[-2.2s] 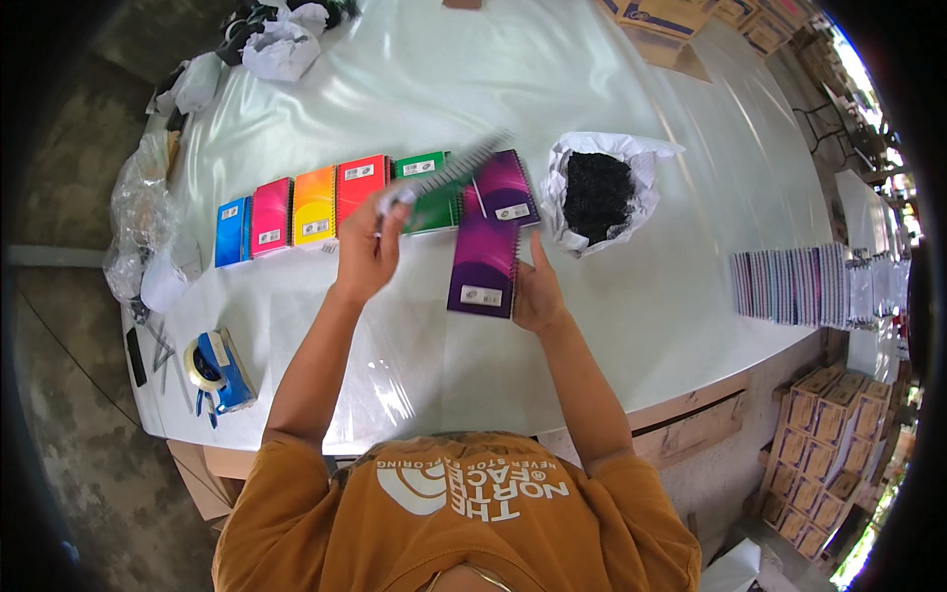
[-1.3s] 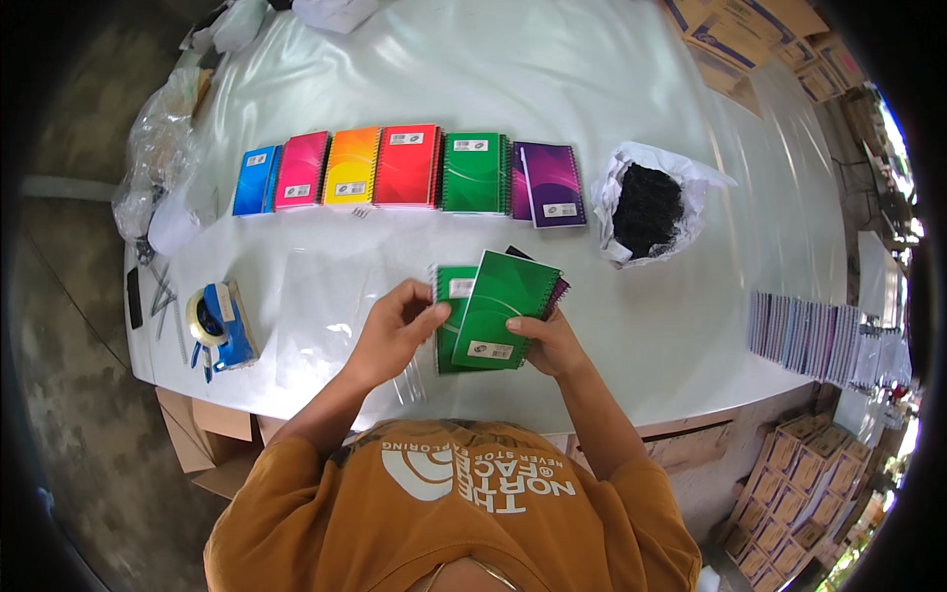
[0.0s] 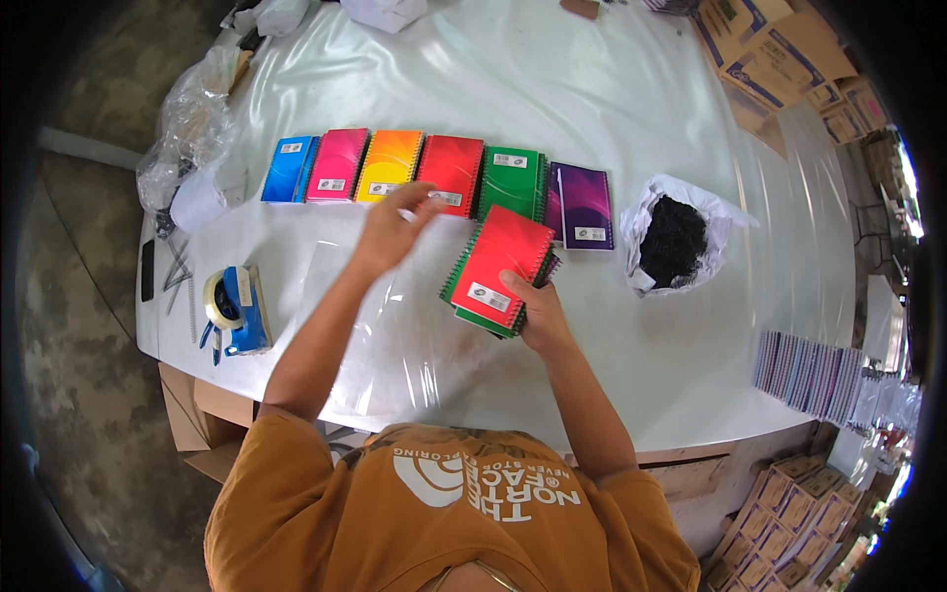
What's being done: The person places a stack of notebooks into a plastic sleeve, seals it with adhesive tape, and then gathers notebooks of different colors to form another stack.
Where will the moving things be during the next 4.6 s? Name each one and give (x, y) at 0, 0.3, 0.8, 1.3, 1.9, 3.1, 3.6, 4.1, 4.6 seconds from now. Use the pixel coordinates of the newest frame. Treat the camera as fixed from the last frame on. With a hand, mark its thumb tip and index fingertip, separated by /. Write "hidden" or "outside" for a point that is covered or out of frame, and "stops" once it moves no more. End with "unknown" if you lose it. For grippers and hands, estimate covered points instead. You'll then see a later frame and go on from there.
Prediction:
stack of spiral notebooks: (500, 274) (489, 295) (480, 282) (482, 278) (471, 266) (485, 266) (463, 294) (482, 277) (509, 277)
green spiral notebook: (481, 314) (499, 292) (477, 332) hidden hidden hidden hidden hidden hidden
red spiral notebook: (450, 175) (460, 256) (483, 271) (486, 279) (441, 252) hidden hidden hidden hidden
yellow-orange spiral notebook: (389, 164) (389, 164) (389, 164) (473, 223) (479, 263) (529, 237) hidden hidden hidden
pink spiral notebook: (337, 164) (337, 164) (337, 164) (337, 164) (426, 183) (489, 269) hidden hidden hidden
yellow-orange spiral notebook: hidden hidden hidden (383, 163) (383, 163) (443, 181) (461, 234) (477, 282) (507, 276)
left hand: (444, 208)/(431, 192) (471, 235)/(451, 227) (423, 202)/(438, 150) (445, 280)/(467, 251) (384, 200)/(390, 174) (400, 217)/(401, 197) (465, 322)/(443, 262) (468, 279)/(453, 246) (443, 202)/(448, 178)
right hand: (504, 274)/(502, 254) (491, 294)/(488, 264) (489, 289)/(480, 265) (499, 253)/(482, 237) (515, 236)/(480, 237) (519, 246)/(492, 241) (458, 330)/(482, 261) (488, 284)/(490, 257) (526, 266)/(520, 256)

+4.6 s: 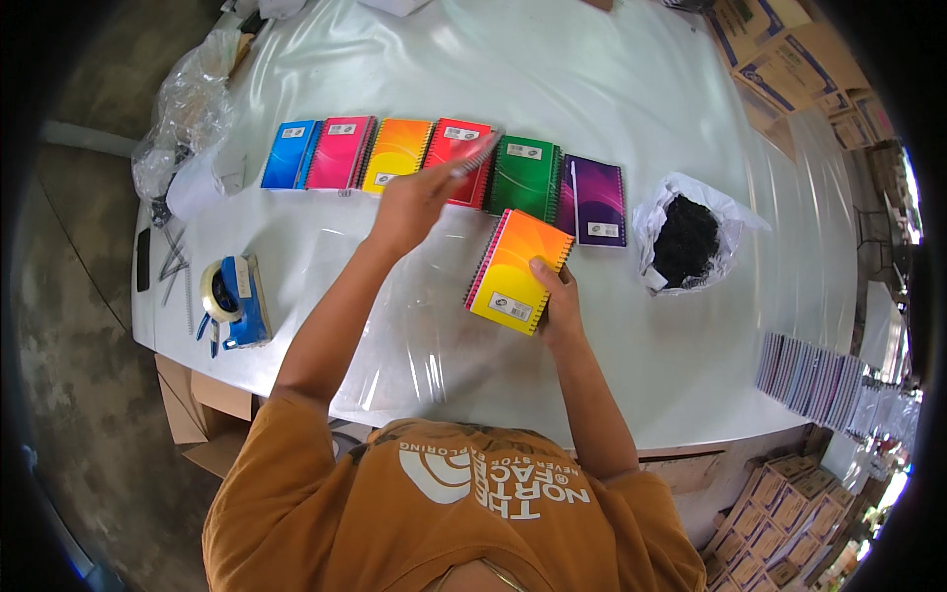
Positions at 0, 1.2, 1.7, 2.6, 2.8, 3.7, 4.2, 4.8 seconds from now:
stack of spiral notebooks: (519, 271) (475, 286) (441, 318) (409, 326) (407, 363) (393, 326) (376, 339) (407, 336)
clear plastic wrapping sheet: (400, 326) (400, 326) (400, 326) (400, 326) (400, 326) (400, 326) (400, 326) (415, 343)
yellow-orange spiral notebook: (519, 271) (510, 280) (453, 375) hidden hidden hidden hidden hidden
red spiral notebook: (471, 160) (462, 293) (369, 336) hidden hidden hidden hidden hidden
blue spiral notebook: (290, 154) (280, 150) (423, 328) hidden hidden (384, 334) (370, 345) (402, 340)
left hand: (453, 193)/(459, 167) (295, 166)/(288, 150) (437, 373)/(445, 347) (408, 358)/(400, 304) (402, 382)/(396, 338) (395, 341)/(396, 333) (379, 351)/(381, 342) (407, 347)/(404, 337)
right hand: (537, 261)/(530, 250) (508, 280)/(482, 264) (478, 338)/(472, 290) (389, 360)/(435, 309) (392, 383)/(433, 343) (405, 314)/(429, 321) (411, 348)/(438, 330) (439, 368)/(465, 330)

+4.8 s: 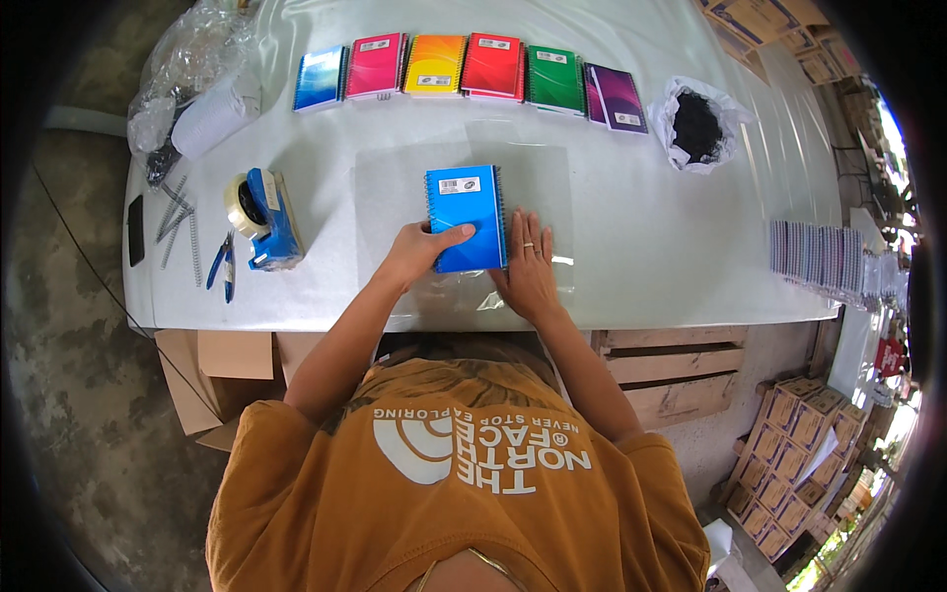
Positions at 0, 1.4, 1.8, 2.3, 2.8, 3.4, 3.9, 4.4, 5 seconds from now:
left hand: (469, 227)/(452, 234) (358, 213)/(351, 211) (403, 233)/(394, 240) (473, 243)/(470, 187) (478, 135)/(462, 126) (457, 221)/(455, 176) (245, 251)/(238, 252) (253, 285)/(259, 288) (426, 208)/(396, 215)
right hand: (492, 262)/(518, 214) (537, 219)/(542, 209) (513, 232)/(522, 224) (473, 226)/(482, 236) (469, 228)/(482, 233) (462, 230)/(474, 234) (483, 242)/(488, 244) (487, 249)/(466, 187) (498, 211)/(519, 147)

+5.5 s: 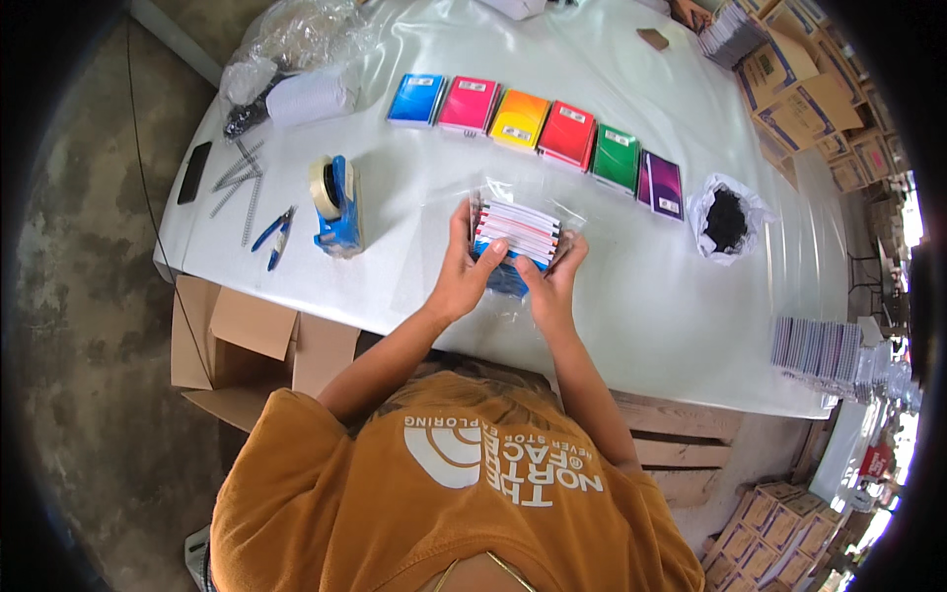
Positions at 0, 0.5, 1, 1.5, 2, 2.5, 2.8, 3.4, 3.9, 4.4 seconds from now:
stack of spiral notebooks: (513, 243) (493, 235) (498, 233) (491, 236) (490, 234) (488, 238) (481, 232) (471, 240) (478, 244) (479, 240)
clear plastic wrapping sheet: (513, 243) (494, 234) (499, 232) (488, 240) (489, 239) (489, 240) (480, 246) stops
left hand: (499, 235)/(483, 199) (510, 271)/(499, 223) (491, 236)/(502, 223) (321, 224)/(328, 238) (297, 259)/(298, 264) (491, 253)/(478, 286) (518, 305)/(509, 309) (409, 231)/(402, 173) (484, 271)/(478, 241) (477, 216)/(464, 171)
right hand: (521, 257)/(552, 222) (497, 249)/(534, 213) (499, 247)/(512, 221) (500, 254)/(515, 220) (500, 252)/(515, 217) (499, 260)/(494, 228) (469, 236)/(473, 190) (536, 238)/(565, 176) (492, 233)/(500, 210) (483, 268)/(472, 244)

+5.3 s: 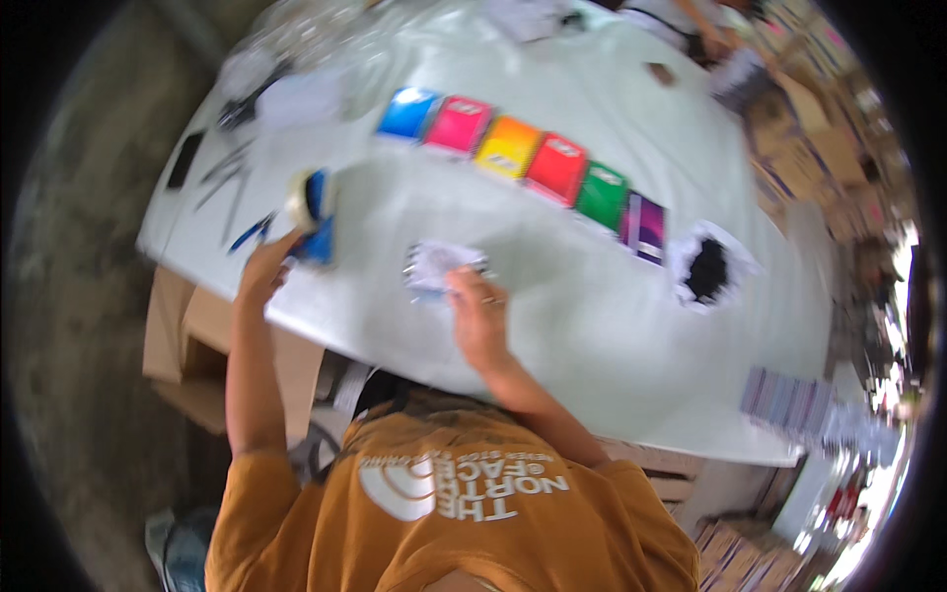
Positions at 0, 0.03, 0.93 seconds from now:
left hand: (297, 230)/(301, 246) (295, 233)/(300, 247) (303, 385)/(406, 344)

